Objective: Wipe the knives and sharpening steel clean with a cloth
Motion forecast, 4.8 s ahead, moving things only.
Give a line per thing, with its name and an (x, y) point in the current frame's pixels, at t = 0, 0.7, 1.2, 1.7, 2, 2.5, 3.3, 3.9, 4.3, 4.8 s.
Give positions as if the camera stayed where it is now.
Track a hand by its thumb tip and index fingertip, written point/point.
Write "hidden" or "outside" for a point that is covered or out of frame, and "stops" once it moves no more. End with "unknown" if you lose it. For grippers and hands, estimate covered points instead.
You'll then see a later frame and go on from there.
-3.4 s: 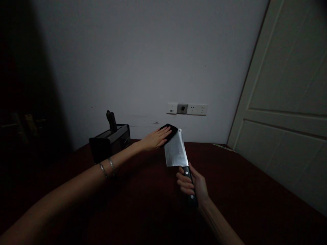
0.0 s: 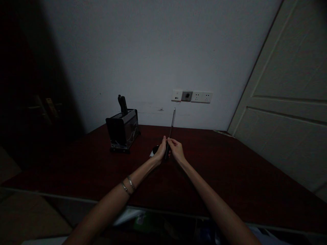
steel cleaver with black handle: (171, 129) (166, 127) (162, 126) (162, 125) (163, 126) (166, 129) (165, 121) (165, 123) (170, 130) (169, 131)
black cloth with white underside: (156, 151) (162, 153) (165, 154) (180, 137) (183, 108) (164, 110) (160, 125) (166, 124) (177, 107) (171, 104)
left hand: (165, 137)/(171, 147) (161, 133)/(166, 144) (156, 132)/(159, 141) (156, 133)/(157, 142) (157, 133)/(158, 143) (159, 135)/(160, 146) (158, 134)/(160, 145) (158, 134)/(159, 146) (161, 136)/(162, 150) (161, 136)/(162, 150)
right hand: (168, 139)/(165, 141) (168, 143)/(163, 147) (164, 159)/(158, 155) (184, 134)/(181, 137) (187, 107)/(185, 108) (168, 119)/(161, 113) (162, 136)/(155, 130) (170, 135)/(164, 128) (179, 116)/(174, 109) (167, 117)/(163, 109)

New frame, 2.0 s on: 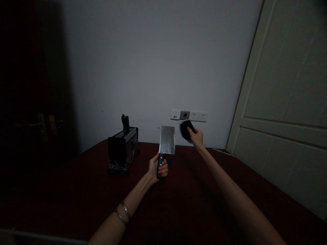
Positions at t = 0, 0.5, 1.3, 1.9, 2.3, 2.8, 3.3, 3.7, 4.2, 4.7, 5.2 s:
steel cleaver with black handle: (166, 146) (169, 149) (168, 141) (168, 142) (174, 150) (172, 151) (171, 151) (170, 150) (167, 149) stops
black cloth with white underside: (186, 130) (171, 133) (168, 148) (174, 147) (183, 131) (178, 129) (176, 128) (176, 126) (172, 128) (174, 127) (170, 130)
left hand: (160, 153)/(162, 165) (162, 155)/(164, 167) (161, 154)/(164, 166) (161, 154)/(163, 168) (165, 157)/(166, 173) (164, 157)/(166, 172) (165, 157)/(167, 173) (164, 157)/(167, 172) stops
right hand: (188, 128)/(186, 128) (171, 139)/(164, 133) (166, 156)/(159, 150) (174, 156)/(167, 149) (182, 137)/(177, 130) (171, 137)/(167, 130) (170, 137)/(165, 128) (171, 134)/(167, 125) (166, 136)/(163, 126) (167, 132)/(166, 123) (165, 136)/(163, 127)

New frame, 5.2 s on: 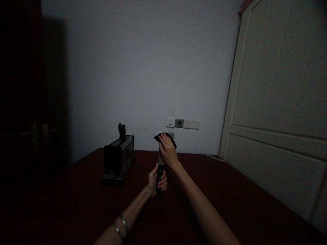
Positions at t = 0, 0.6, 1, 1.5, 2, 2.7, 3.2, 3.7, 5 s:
steel cleaver with black handle: (161, 159) (161, 156) (166, 144) (166, 150) (165, 150) (168, 146) (168, 157) (168, 157) (163, 153)
black cloth with white underside: (165, 139) (167, 142) (163, 150) (165, 157) (165, 158) (167, 155) (169, 138) (170, 134) (172, 161)
right hand: (160, 144)/(159, 136) (161, 146)/(159, 138) (158, 158)/(153, 151) (160, 165)/(155, 157) (161, 167)/(156, 158) (163, 167)/(156, 163) (164, 144)/(159, 141) (165, 138)/(161, 133) (173, 170)/(167, 163)

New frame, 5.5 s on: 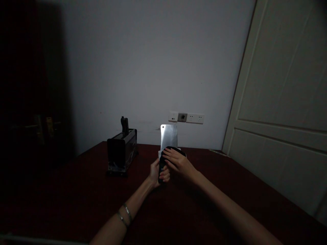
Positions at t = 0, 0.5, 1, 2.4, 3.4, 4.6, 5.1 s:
steel cleaver with black handle: (168, 144) (169, 151) (173, 150) (174, 141) (173, 139) (168, 144) (165, 143)
black cloth with white underside: (172, 152) (177, 141) (176, 128) (179, 146) (178, 145) hidden hidden
left hand: (160, 157)/(163, 170) (163, 157)/(165, 171) (165, 158)/(167, 173) (164, 157)/(167, 170) (164, 156)/(166, 170) (163, 156)/(168, 162) (170, 160)/(168, 162)
right hand: (167, 162)/(162, 156) (171, 149)/(165, 144) (171, 132)/(166, 127) (171, 156)/(168, 155) (169, 157)/(167, 155) unknown

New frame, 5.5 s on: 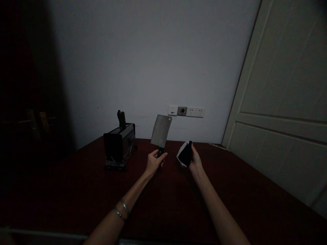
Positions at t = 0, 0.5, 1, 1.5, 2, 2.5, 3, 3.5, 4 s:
steel cleaver with black handle: (160, 136) (164, 138) (164, 137) (165, 136) (166, 136) (166, 136) (166, 136) (168, 135) (162, 137)
black cloth with white underside: (185, 154) (179, 149) (173, 146) (172, 147) (173, 149) (174, 151) (173, 150) (171, 149) (186, 156)
left hand: (166, 153)/(163, 156) (168, 154)/(166, 157) (168, 155)/(167, 158) (168, 156)/(168, 158) (169, 157)/(168, 158) (169, 157)/(169, 159) (170, 157)/(169, 159) (170, 158)/(169, 159) (167, 153)/(166, 156)
right hand: (190, 144)/(187, 146) (178, 139)/(178, 139) (169, 150)/(167, 149) (168, 150)/(168, 150) (168, 149)/(168, 149) (168, 150)/(169, 151) (167, 150)/(168, 150) (165, 150)/(166, 150) (179, 150)/(179, 150)

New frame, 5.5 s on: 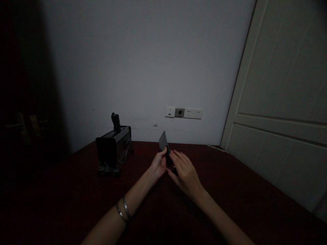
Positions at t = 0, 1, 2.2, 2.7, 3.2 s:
steel cleaver with black handle: (165, 145) (172, 133) (105, 85) (96, 99) (102, 108)
left hand: (168, 149)/(171, 151) (167, 125)/(169, 129) (107, 54)/(112, 60) (99, 77)/(102, 80) (106, 90)/(108, 92)
right hand: (171, 168)/(168, 154) (175, 118)/(173, 113) (144, 139)/(141, 143) (140, 160)/(140, 158) (141, 159)/(141, 158)

